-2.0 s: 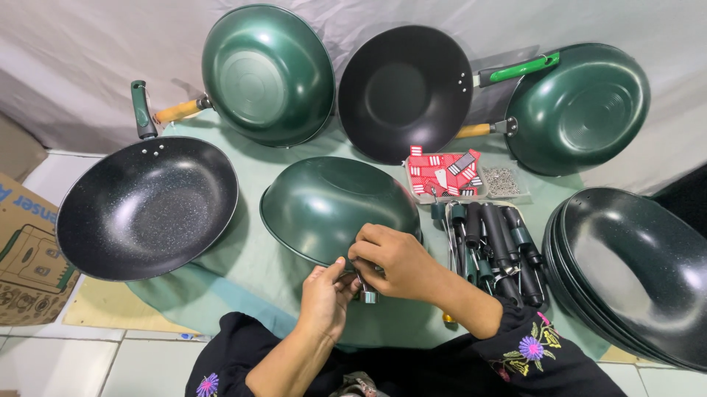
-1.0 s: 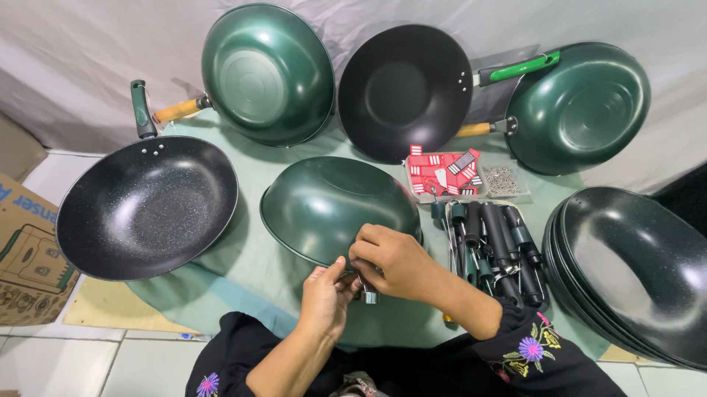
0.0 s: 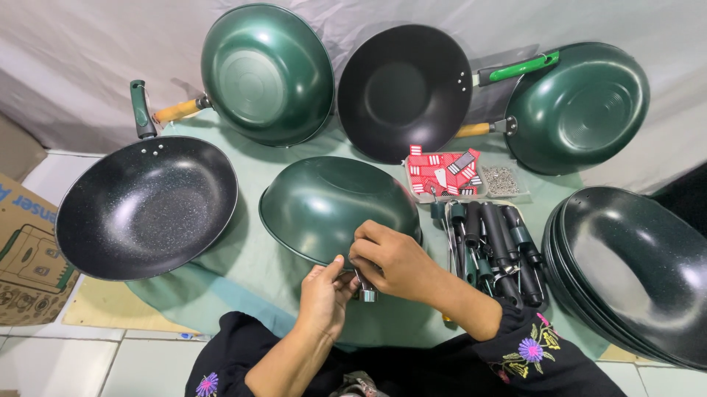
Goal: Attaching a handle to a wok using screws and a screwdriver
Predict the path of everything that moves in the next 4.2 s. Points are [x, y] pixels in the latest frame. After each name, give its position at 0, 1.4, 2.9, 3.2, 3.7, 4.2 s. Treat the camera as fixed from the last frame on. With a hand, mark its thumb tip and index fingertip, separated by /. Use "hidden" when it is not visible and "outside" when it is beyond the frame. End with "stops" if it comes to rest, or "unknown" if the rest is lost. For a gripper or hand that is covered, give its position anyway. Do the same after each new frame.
left hand: [335, 258]/[333, 270] [336, 258]/[335, 268] [339, 257]/[344, 260] stops
right hand: [359, 261]/[358, 258] [356, 260]/[358, 256] [358, 257]/[359, 254] [359, 258]/[356, 253] [358, 255]/[356, 251] [364, 248]/[357, 241]

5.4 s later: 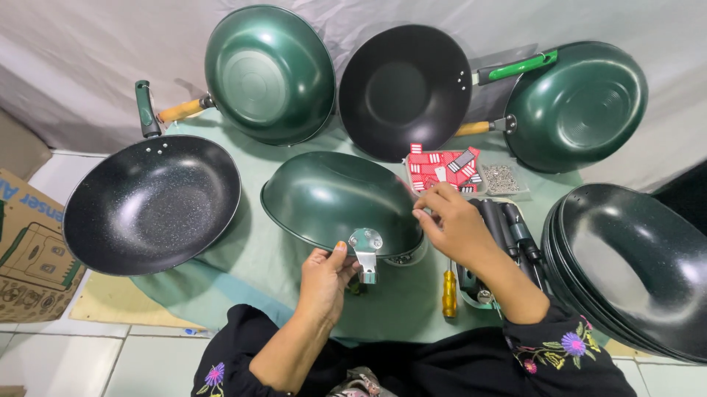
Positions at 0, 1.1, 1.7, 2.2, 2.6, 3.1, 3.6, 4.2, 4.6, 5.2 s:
green wok with black interior and metal handle bracket: [340, 203] [334, 180] [330, 179] [319, 171] [321, 222] [340, 249] [337, 248] [326, 253] [329, 250] [327, 242]
small round clear bowl of screws: [408, 255] [397, 249] [410, 231] [426, 225] [426, 225] [426, 225] [430, 220] [409, 187] stops
left hand: [343, 243]/[345, 244] [329, 203]/[327, 205] [331, 195]/[326, 197] [341, 197]/[344, 184] [406, 220]/[397, 222] [419, 230]/[406, 237] [418, 228]/[411, 235] [412, 228]/[401, 235] [426, 252]/[403, 238] [397, 284]/[401, 242]
right hand: [419, 214]/[417, 212] [427, 259]/[423, 250] [427, 236]/[435, 198] [391, 255]/[399, 199] [366, 318]/[363, 321] [386, 362]/[409, 362] [415, 260]/[413, 236] [452, 252]/[442, 247] [443, 297]/[440, 296] [398, 283]/[402, 278]

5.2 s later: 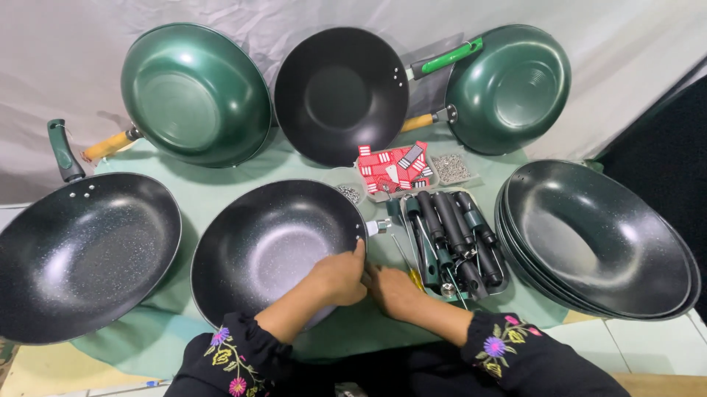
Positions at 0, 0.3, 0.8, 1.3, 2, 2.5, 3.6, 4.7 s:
green wok with black interior and metal handle bracket: [279, 257] [274, 254] [279, 253] [288, 266] [288, 267] [286, 266] [293, 270] [291, 274]
yellow-handled screwdriver: [412, 272] [412, 272] [412, 272] [413, 268] [413, 262] [388, 214] [316, 242] [320, 241]
green leaf-patterned cloth bundle: hidden hidden [365, 305] [387, 306] stops
left hand: [358, 285]/[357, 242] [350, 276]/[352, 235] [357, 274]/[355, 234] [369, 296]/[368, 255] [367, 273]/[360, 248] [380, 238]/[382, 227] [313, 252]/[304, 247] [318, 251]/[311, 245]
right hand: [361, 284]/[365, 278] [365, 299]/[355, 292] [390, 294]/[390, 287] [395, 250]/[396, 251] [418, 236]/[415, 222] [392, 197]/[399, 184] [375, 223]/[375, 227] [373, 228]/[373, 233]

